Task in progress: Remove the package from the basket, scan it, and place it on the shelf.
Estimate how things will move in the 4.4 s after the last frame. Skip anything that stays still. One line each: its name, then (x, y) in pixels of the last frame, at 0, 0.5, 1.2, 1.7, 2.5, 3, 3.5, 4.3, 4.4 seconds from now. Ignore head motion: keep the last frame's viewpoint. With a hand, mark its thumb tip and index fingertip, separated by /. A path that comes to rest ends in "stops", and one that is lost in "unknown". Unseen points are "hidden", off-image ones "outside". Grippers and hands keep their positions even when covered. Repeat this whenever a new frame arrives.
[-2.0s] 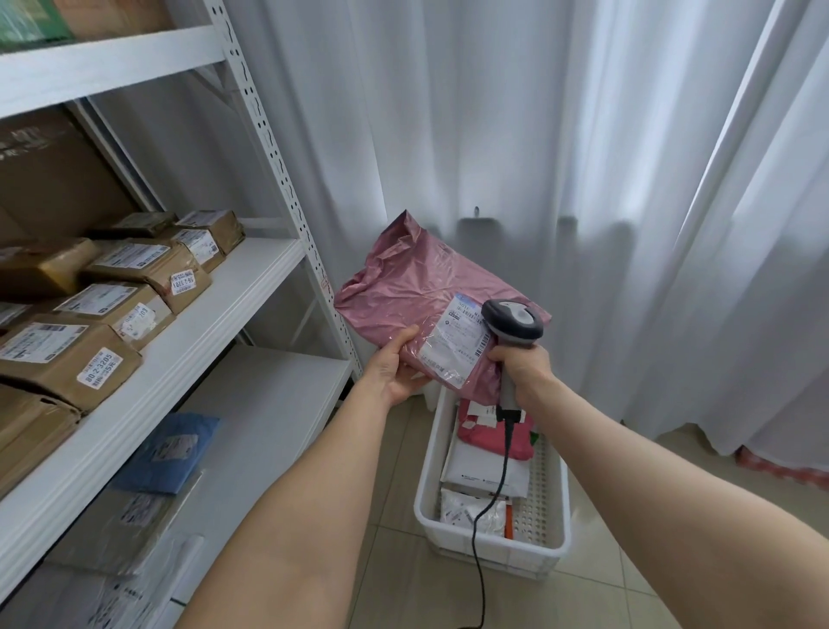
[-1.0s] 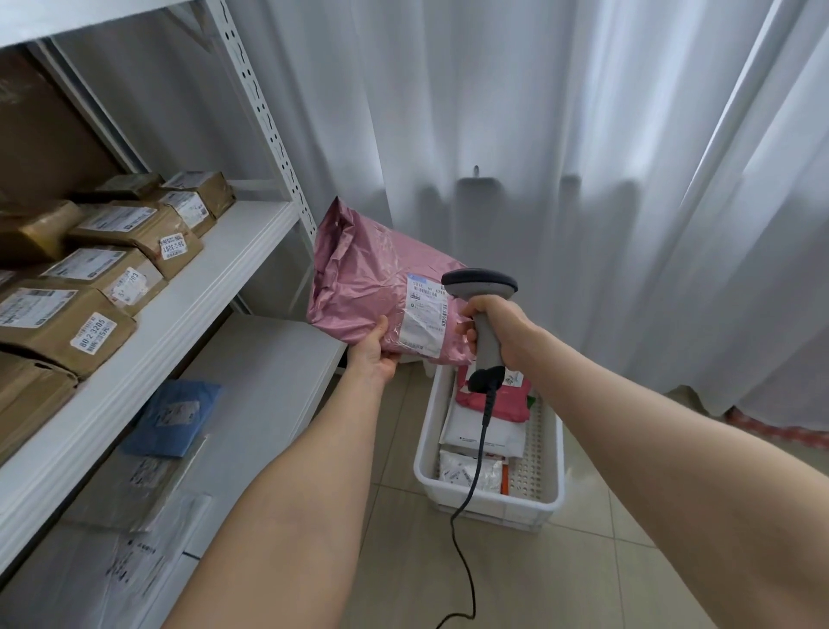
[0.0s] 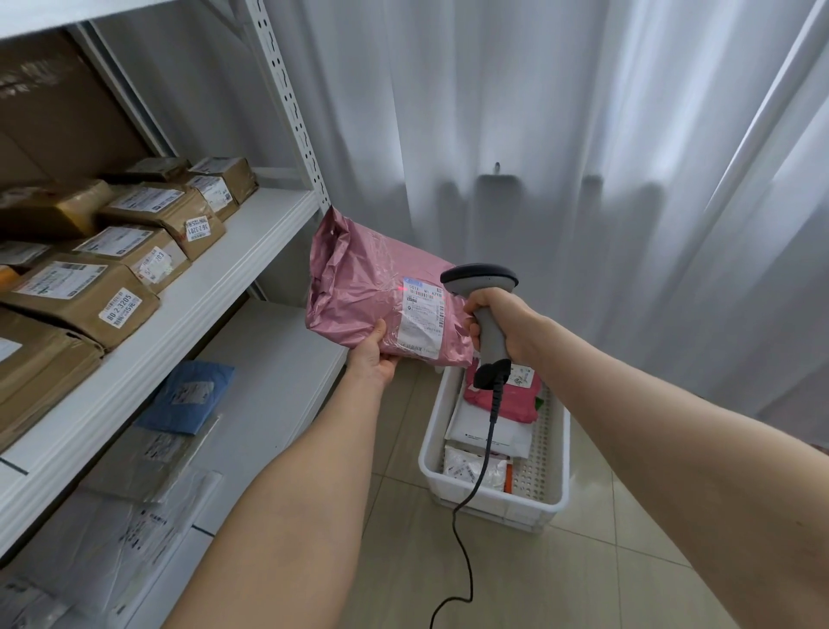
corded barcode scanner: (486, 306) (480, 312) (393, 344) (347, 347) (298, 322) (288, 339) (295, 338) (412, 331) (437, 337)
dusty pink poly mailer: (385, 292) (378, 301) (305, 384) (286, 367) (260, 341) (233, 356) stops
left hand: (391, 319)/(387, 325) (386, 329)/(382, 333) (268, 384)/(277, 397) (266, 359)/(279, 374) (259, 352)/(245, 352) (236, 368)/(219, 366) (254, 362)/(252, 357) (379, 329)/(380, 325) (404, 331)/(406, 327)
right hand: (467, 315)/(467, 313) (462, 320)/(462, 319) (374, 354)/(377, 349) (336, 361)/(337, 355) (292, 333)/(295, 327) (280, 347)/(282, 342) (285, 344)/(287, 341) (400, 336)/(404, 330) (423, 342)/(428, 336)

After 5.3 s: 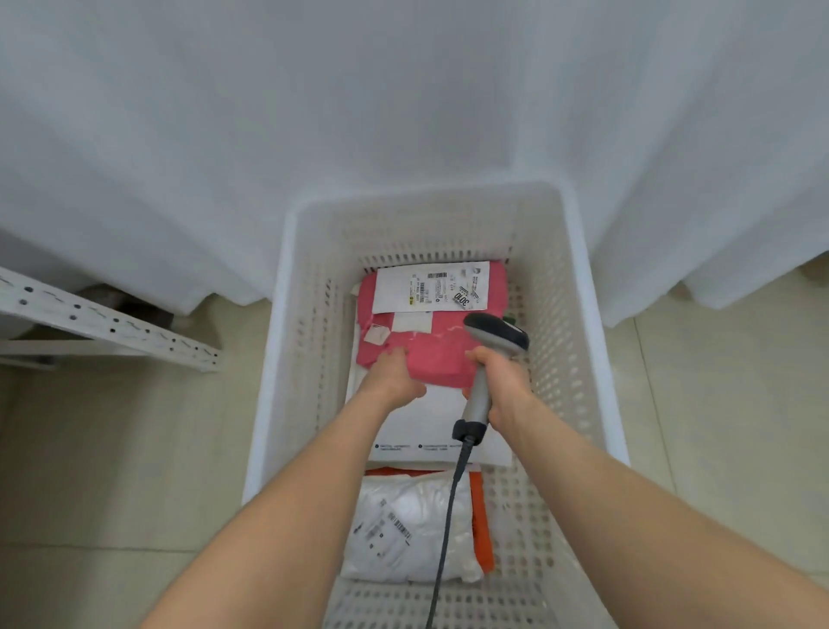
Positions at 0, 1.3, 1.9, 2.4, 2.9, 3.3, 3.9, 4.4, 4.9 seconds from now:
corded barcode scanner: (488, 361) (497, 473) hidden hidden hidden hidden hidden hidden hidden
bright pink poly mailer: (427, 333) (398, 430) (316, 337) hidden hidden hidden hidden hidden hidden
left hand: (423, 390)/(409, 354) (350, 465)/(346, 467) unknown
right hand: (462, 358)/(467, 362) (460, 490)/(468, 480) unknown

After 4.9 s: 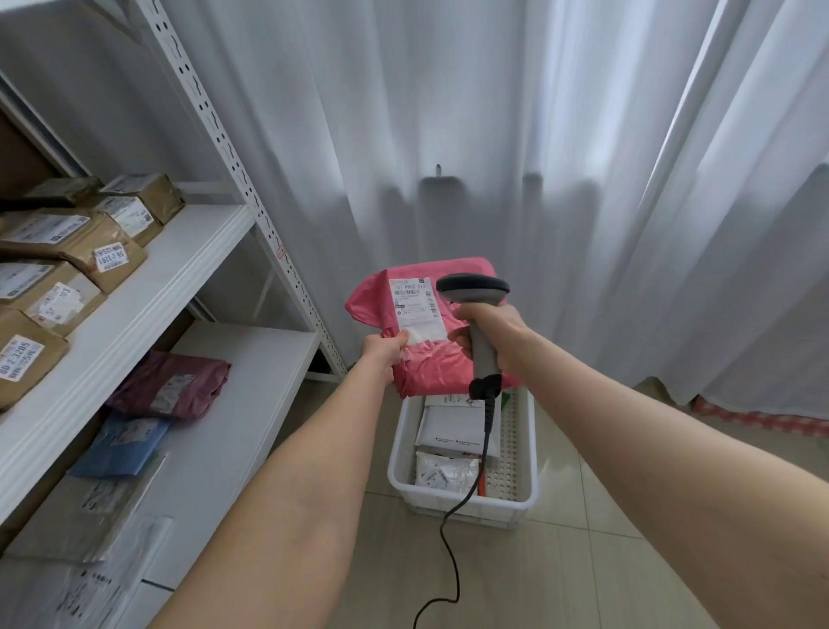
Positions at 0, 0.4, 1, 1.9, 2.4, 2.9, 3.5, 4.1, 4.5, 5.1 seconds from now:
corded barcode scanner: (478, 318) (425, 344) (283, 366) (262, 338) (255, 348) (258, 347) (266, 345) (344, 336) (429, 358) (498, 391)
bright pink poly mailer: (433, 326) (367, 326) (271, 373) (213, 356) (204, 358) (197, 360) stops
left hand: (409, 336)/(404, 342) (336, 348)/(340, 359) (237, 393)/(242, 394) (223, 366)/(211, 368) unknown
right hand: (454, 320)/(459, 319) (395, 343)/(407, 346) (258, 373)/(266, 368) (246, 340)/(252, 338) (239, 348)/(249, 352) (243, 347)/(253, 352) (250, 345)/(259, 349) (330, 336)/(333, 338) (416, 355)/(418, 356) (487, 385)/(487, 388)

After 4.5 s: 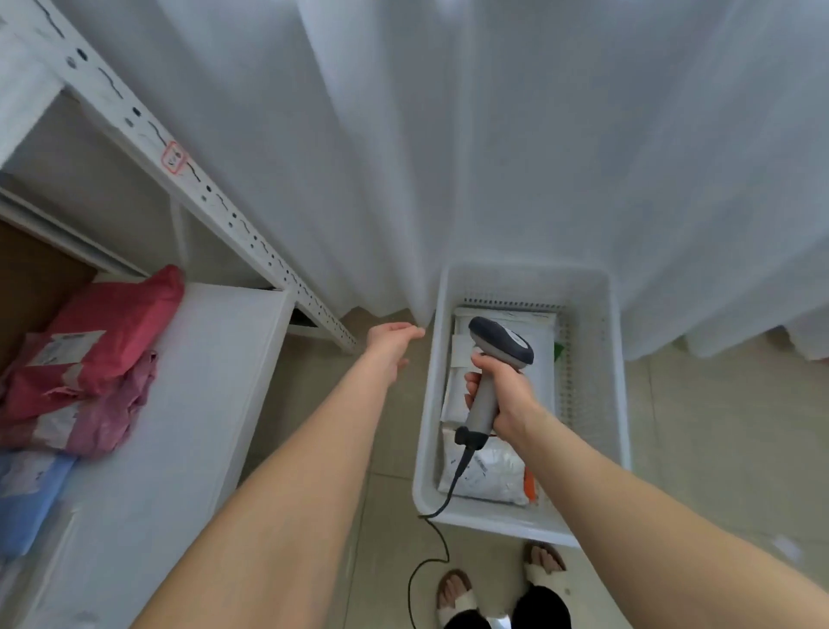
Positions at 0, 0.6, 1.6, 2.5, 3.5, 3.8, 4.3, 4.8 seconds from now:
corded barcode scanner: (492, 370) (586, 384) (544, 370) (632, 349) outside hidden hidden hidden
slim white labeled envelope: (466, 350) (466, 350) (496, 359) (544, 323) outside hidden outside (548, 612)
left hand: (423, 331)/(413, 325) (519, 367)/(507, 358) (495, 371)/(482, 343) (524, 324)/(521, 316) unknown
right hand: (467, 362)/(470, 365) (567, 373)/(566, 378) (532, 363)/(531, 369) (601, 343)/(604, 341) outside outside unknown

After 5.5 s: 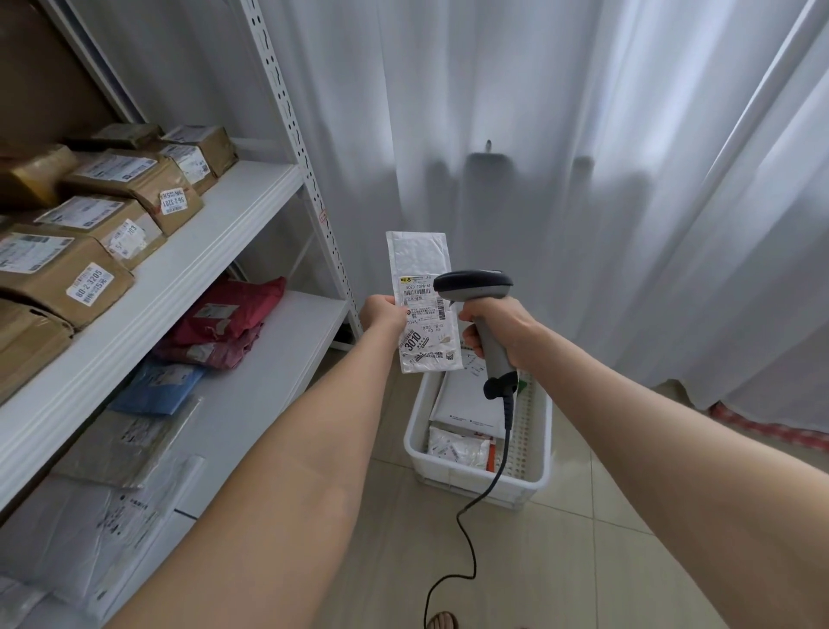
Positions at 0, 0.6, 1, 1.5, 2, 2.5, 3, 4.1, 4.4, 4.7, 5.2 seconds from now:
corded barcode scanner: (482, 316) (419, 348) (336, 400) (233, 556) outside (109, 625) (115, 619) (171, 593) (286, 522) (419, 461) (498, 413)
slim white labeled envelope: (424, 301) (359, 348) (294, 408) (192, 554) outside outside outside outside outside outside hidden
left hand: (402, 308)/(404, 307) (332, 363)/(340, 356) (258, 426)/(269, 416) outside/(165, 598) outside outside outside (117, 597)/(119, 586) (220, 518)/(222, 502) (358, 445)/(353, 430) (438, 403)/(435, 394)
right hand: (464, 321)/(465, 320) (393, 353)/(399, 349) (309, 408)/(318, 408) (198, 578)/(213, 568) outside outside outside/(101, 628) (148, 599)/(154, 596) (263, 516)/(271, 521) (399, 445)/(397, 460) (482, 398)/(478, 409)

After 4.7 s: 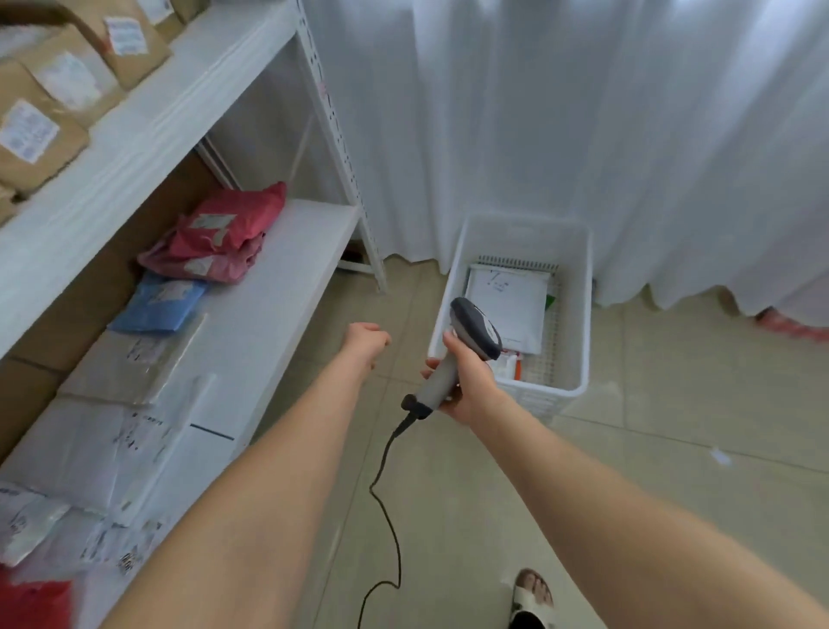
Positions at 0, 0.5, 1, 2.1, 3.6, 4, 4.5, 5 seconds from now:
corded barcode scanner: (462, 350) (547, 303) (548, 318) (520, 345) (587, 127) (562, 125) (481, 116) (483, 101)
puffy white poly mailer: (503, 367) (503, 367) (503, 367) (483, 361) (505, 112) (459, 98) (410, 82) (400, 64)
left hand: (386, 340)/(378, 326) (474, 298)/(468, 291) (490, 307)/(484, 306) (476, 340)/(462, 339) (483, 113)/(466, 131) (417, 102)/(418, 108) (365, 81)/(376, 104) (388, 125)/(375, 120)
right hand: (438, 333)/(435, 352) (528, 286)/(522, 301) (536, 304)/(529, 318) (510, 342)/(512, 348) (554, 133)/(562, 121) (525, 131)/(531, 116) (436, 117)/(441, 110) (441, 108)/(451, 91)

